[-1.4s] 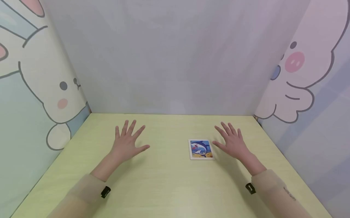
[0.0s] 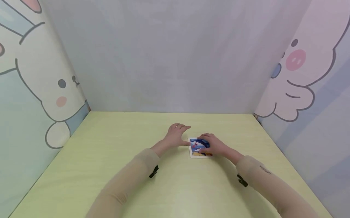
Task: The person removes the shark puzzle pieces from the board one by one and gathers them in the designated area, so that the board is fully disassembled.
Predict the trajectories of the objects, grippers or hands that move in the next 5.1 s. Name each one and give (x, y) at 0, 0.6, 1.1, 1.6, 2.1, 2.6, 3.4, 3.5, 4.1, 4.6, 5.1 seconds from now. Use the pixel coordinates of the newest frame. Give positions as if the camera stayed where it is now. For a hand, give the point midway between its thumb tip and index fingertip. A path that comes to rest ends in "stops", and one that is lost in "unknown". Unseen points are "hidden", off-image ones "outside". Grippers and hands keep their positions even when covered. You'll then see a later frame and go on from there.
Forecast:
light blue and white shark snout puzzle piece: (194, 142) (194, 142) (193, 142) (193, 141) (193, 140) (183, 134) (162, 131) (160, 132) (158, 134) stops
left hand: (191, 136) (193, 145) (193, 145) (193, 144) (191, 139) (182, 133) (160, 130) (158, 131) (157, 132) (168, 131) (182, 133)

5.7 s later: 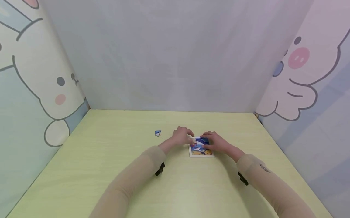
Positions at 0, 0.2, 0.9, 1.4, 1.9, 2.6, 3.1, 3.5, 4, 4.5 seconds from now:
dark blue shark back puzzle piece: (200, 140) (200, 140) (200, 141) (199, 140) (200, 140) (200, 140) (201, 140) (198, 134) (193, 131) (184, 129)
left hand: (195, 141) (196, 143) (197, 144) (196, 143) (197, 141) (198, 140) (198, 140) (196, 135) (191, 131) (182, 129)

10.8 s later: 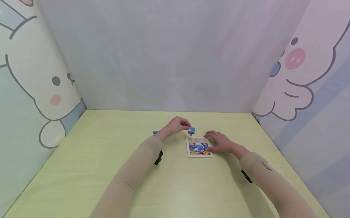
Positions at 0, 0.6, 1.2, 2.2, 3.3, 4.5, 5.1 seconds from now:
sky blue corner puzzle piece: (191, 131) (180, 132) (177, 134) hidden hidden hidden hidden
purple and blue edge puzzle piece: (192, 147) (192, 147) (192, 147) (192, 147) (193, 146) (193, 146) (186, 141)
left hand: (191, 128) (179, 130) (176, 132) (190, 142) (192, 148) (193, 145) (184, 141)

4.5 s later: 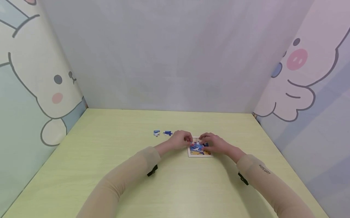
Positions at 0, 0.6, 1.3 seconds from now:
purple and blue edge puzzle piece: (193, 146) (186, 140) (170, 135)
left hand: (193, 145) (185, 140) (168, 136)

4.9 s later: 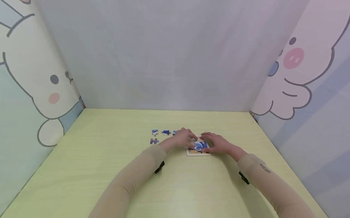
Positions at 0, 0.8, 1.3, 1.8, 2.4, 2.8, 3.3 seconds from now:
blue and white center puzzle piece: (199, 145) (198, 145) (198, 145) (199, 145) (198, 144) (196, 141) (190, 141)
left hand: (197, 145) (197, 146) (198, 146) (198, 145) (198, 142) (196, 140) (189, 138)

